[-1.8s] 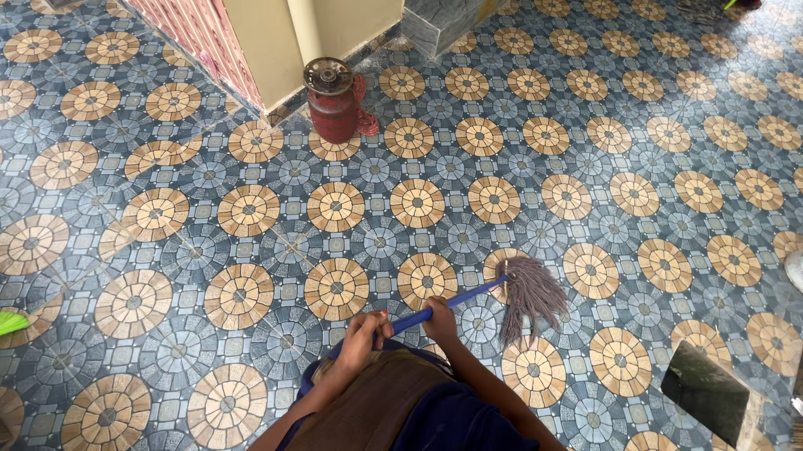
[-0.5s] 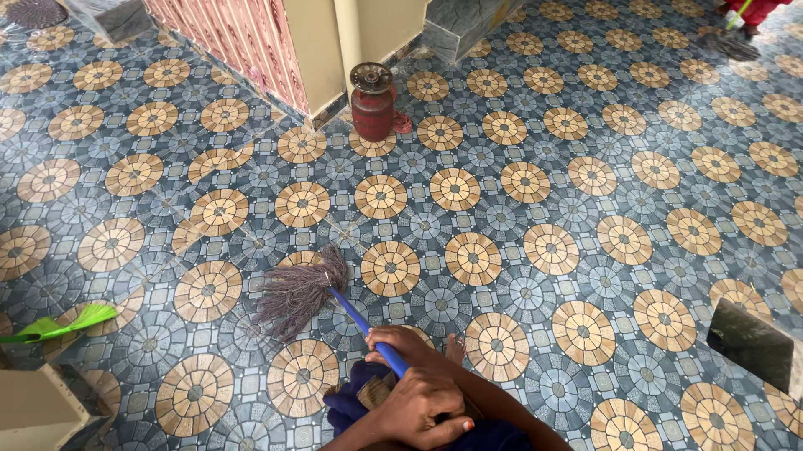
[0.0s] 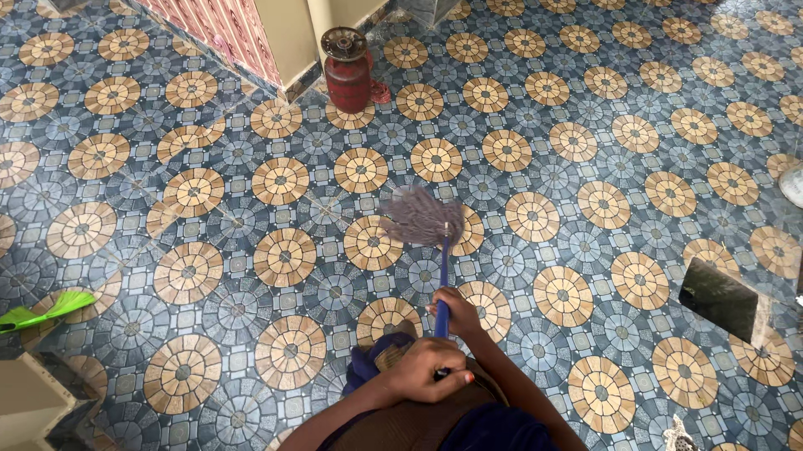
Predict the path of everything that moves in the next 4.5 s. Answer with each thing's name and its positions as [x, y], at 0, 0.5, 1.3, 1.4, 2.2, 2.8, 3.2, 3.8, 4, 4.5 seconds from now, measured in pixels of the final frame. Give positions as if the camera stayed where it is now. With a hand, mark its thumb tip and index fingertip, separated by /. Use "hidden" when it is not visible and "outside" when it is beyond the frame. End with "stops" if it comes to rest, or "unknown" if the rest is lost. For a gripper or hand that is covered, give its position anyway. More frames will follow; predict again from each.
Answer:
string mop with blue handle: [444, 269] [539, 329] [498, 389] [512, 411] outside outside outside [453, 364] [501, 416] [468, 419]
left hand: [469, 378]/[446, 377] [514, 375]/[498, 381] outside outside outside outside outside outside outside [331, 428]/outside
right hand: [428, 310]/[436, 303] [493, 342]/[504, 340] [482, 430]/[484, 416] [488, 449]/[495, 435] outside outside outside [426, 380]/[434, 381] [445, 421]/[454, 418] [408, 417]/[411, 417]

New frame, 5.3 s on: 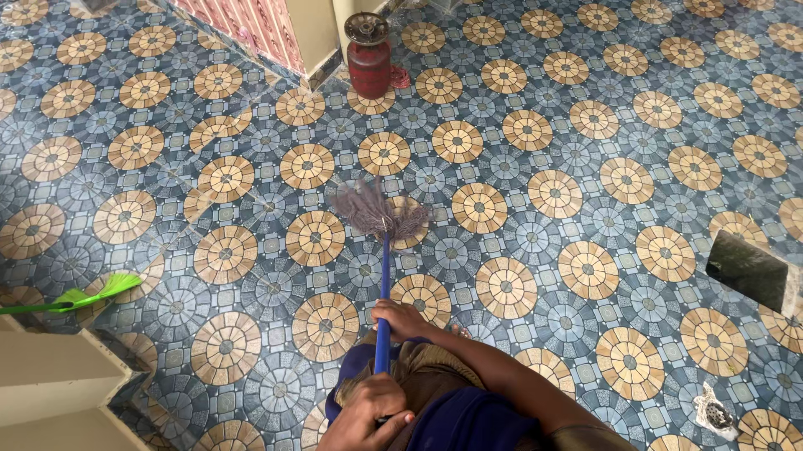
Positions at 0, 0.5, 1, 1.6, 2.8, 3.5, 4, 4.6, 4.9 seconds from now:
string mop with blue handle: [385, 273] [439, 236] [514, 226] [525, 219] [453, 207] [478, 185] [606, 200] [640, 324] [596, 289]
left hand: [415, 417]/[392, 418] [457, 364]/[428, 365] [489, 318]/[465, 322] [493, 296]/[469, 300] [478, 305]/[443, 303] [568, 270]/[542, 274] [582, 245]/[555, 265] [572, 238]/[552, 259] [518, 179]/[511, 210]
right hand: [373, 328]/[379, 322] [415, 296]/[419, 289] [467, 280]/[472, 273] [474, 270]/[481, 265] [425, 270]/[421, 255] [452, 241]/[449, 232] [550, 245]/[554, 237] [563, 319]/[576, 309] [530, 290]/[535, 277]

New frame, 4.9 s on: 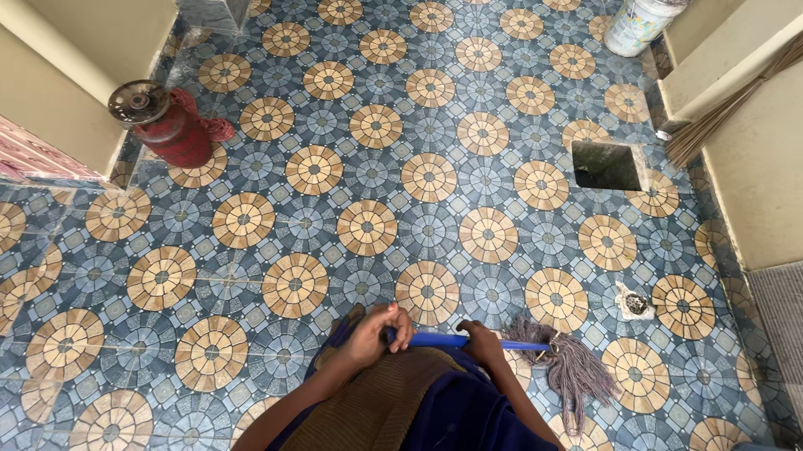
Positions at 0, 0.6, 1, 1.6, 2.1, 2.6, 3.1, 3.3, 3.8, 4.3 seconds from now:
string mop with blue handle: [517, 346] [271, 334] [164, 404] [264, 299] [444, 278] [522, 350] [496, 284] [444, 270] [332, 267] [309, 206]
left hand: [391, 302]/[401, 338] outside [301, 449]/outside [363, 401]/[350, 407] [393, 350]/[398, 384] [425, 313]/[447, 356] [421, 367]/[461, 370] [458, 411]/[477, 389] [439, 321]/[425, 297] [388, 267]/[388, 255]
right hand: [459, 346]/[458, 329] [292, 378]/[279, 362] [240, 424]/[227, 412] [303, 337]/[297, 322] [422, 315]/[421, 302] [474, 357]/[475, 342] [454, 329]/[449, 324] [430, 326]/[421, 321] [351, 319]/[343, 299] [341, 239]/[335, 231]

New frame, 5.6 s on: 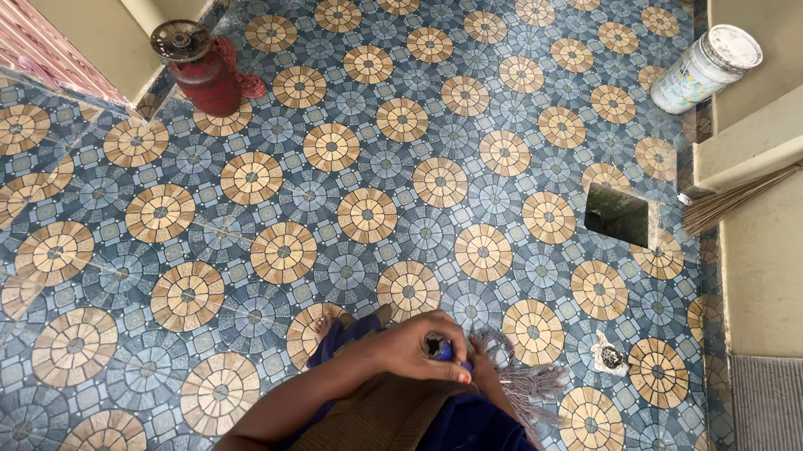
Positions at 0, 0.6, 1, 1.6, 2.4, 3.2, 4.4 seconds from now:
string mop with blue handle: [492, 367] [366, 262] [313, 279] [245, 268] [356, 354] [177, 234] [95, 78]
left hand: [463, 381]/[457, 363] [445, 342]/[436, 330] [395, 372]/[389, 357] [289, 374]/[280, 369] [273, 349]/[271, 353] [102, 335]/[102, 340] [82, 124]/[72, 127]
right hand: [446, 359]/[454, 332] [380, 308]/[373, 285] [326, 332]/[321, 320] [258, 326]/[262, 319] [306, 346]/[314, 335] [153, 308]/[161, 296] [118, 135]/[124, 133]

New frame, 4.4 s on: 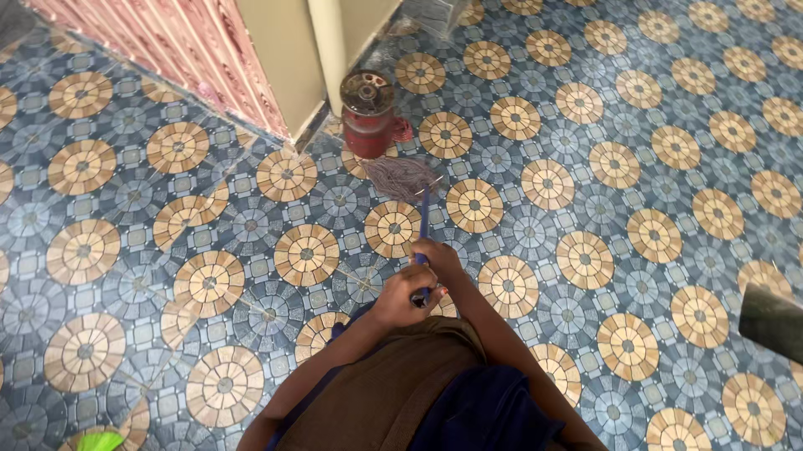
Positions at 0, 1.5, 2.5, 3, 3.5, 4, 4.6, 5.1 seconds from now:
string mop with blue handle: [424, 220] [584, 250] [579, 165] [649, 267] [573, 304] [395, 239] [391, 299] [575, 425]
left hand: [444, 296]/[430, 295] [524, 243]/[519, 244] [567, 242]/[565, 236] [560, 279]/[571, 270] [479, 280]/[480, 276] [350, 339]/[339, 335] [354, 424]/[332, 406] outside
right hand: [412, 263]/[416, 260] [532, 257]/[536, 252] [531, 213]/[538, 206] [573, 281]/[578, 271] [508, 299]/[513, 290] [366, 288]/[370, 267] [360, 341]/[365, 325] [502, 424]/[528, 401]

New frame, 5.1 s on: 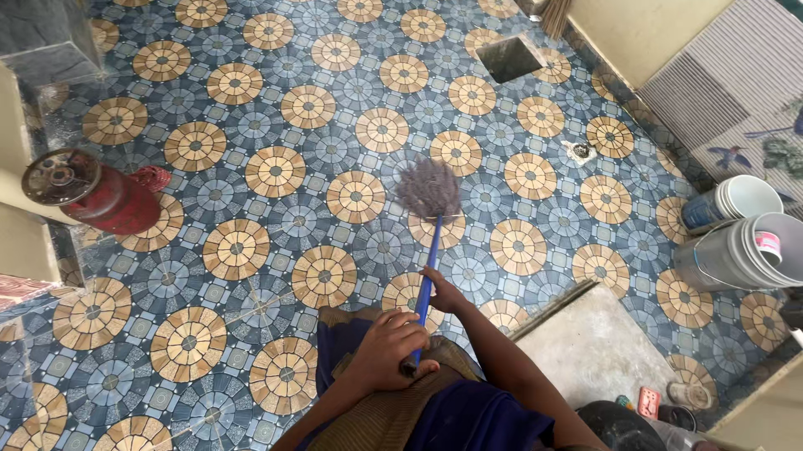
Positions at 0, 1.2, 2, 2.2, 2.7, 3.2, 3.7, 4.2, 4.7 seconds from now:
string mop with blue handle: [433, 251] [316, 425] [224, 375] [235, 362] [120, 389] outside outside outside outside
left hand: [438, 367]/[421, 346] outside outside outside outside outside outside outside [286, 448]/outside
right hand: [417, 300]/[416, 269] outside/[332, 445] [257, 396]/[251, 380] [258, 379]/[253, 367] [176, 412]/[166, 404] outside outside outside outside

